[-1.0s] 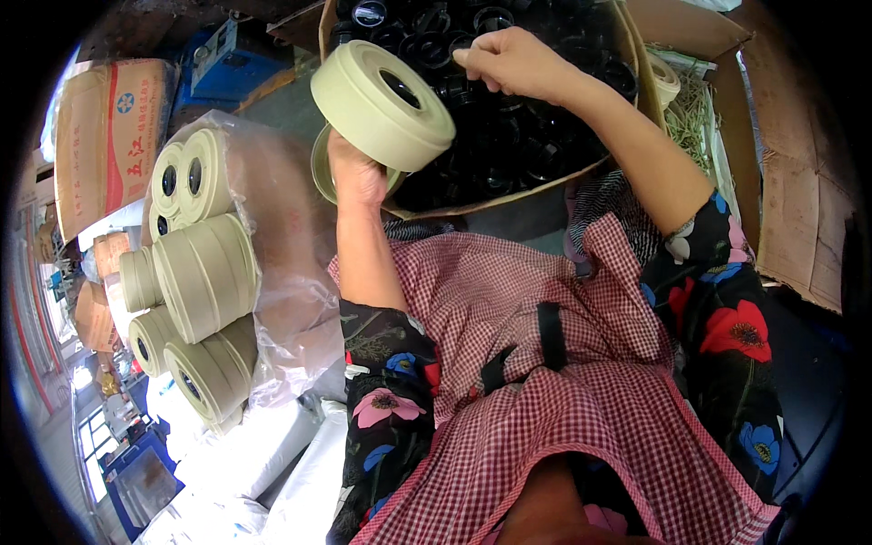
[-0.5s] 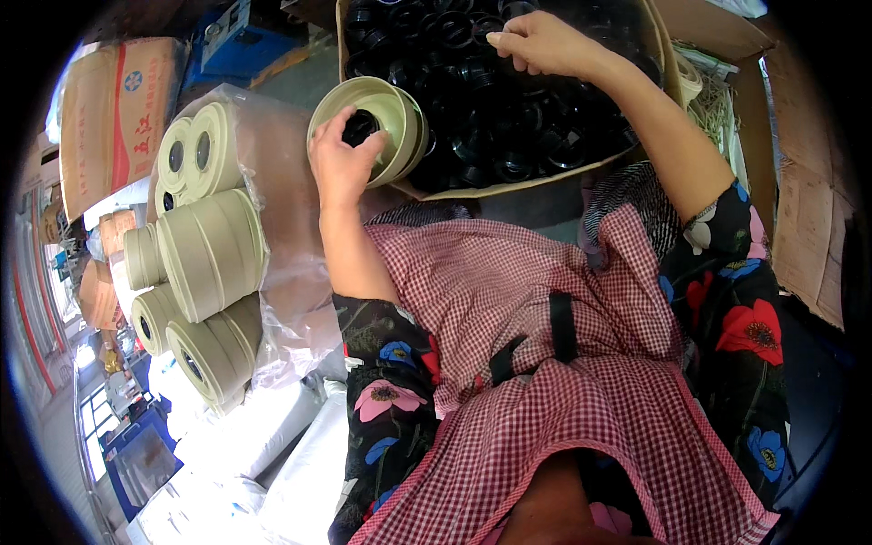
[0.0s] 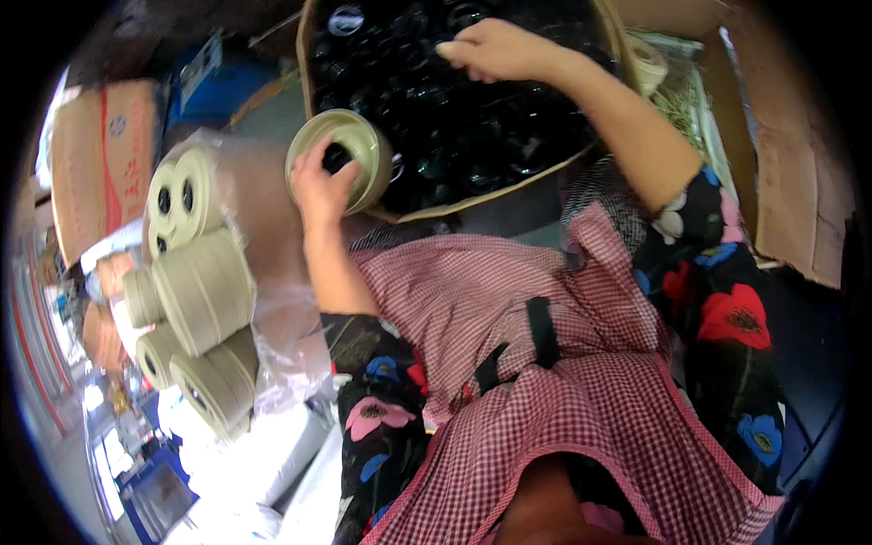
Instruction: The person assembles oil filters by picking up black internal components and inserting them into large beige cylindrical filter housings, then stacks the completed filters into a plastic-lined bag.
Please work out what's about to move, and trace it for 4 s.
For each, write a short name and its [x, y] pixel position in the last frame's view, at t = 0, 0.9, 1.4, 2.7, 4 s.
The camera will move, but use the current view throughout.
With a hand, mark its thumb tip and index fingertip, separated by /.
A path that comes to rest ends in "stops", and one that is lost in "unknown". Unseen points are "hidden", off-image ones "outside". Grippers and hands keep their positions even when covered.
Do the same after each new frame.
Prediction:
beige cylindrical filter housing: hidden [635, 57] [675, 74] [525, 238] [331, 150]
black threaded plastic insert: hidden hidden [412, 149] [485, 243] hidden
left hand: [351, 166]/[331, 137] [424, 162]/[414, 139] [430, 149]/[417, 149] [531, 247]/[505, 183] [353, 165]/[336, 133]
right hand: [440, 50]/[464, 66] [634, 73]/[640, 50] [659, 87]/[680, 88] [574, 341]/[541, 214] [620, 105]/[606, 125]

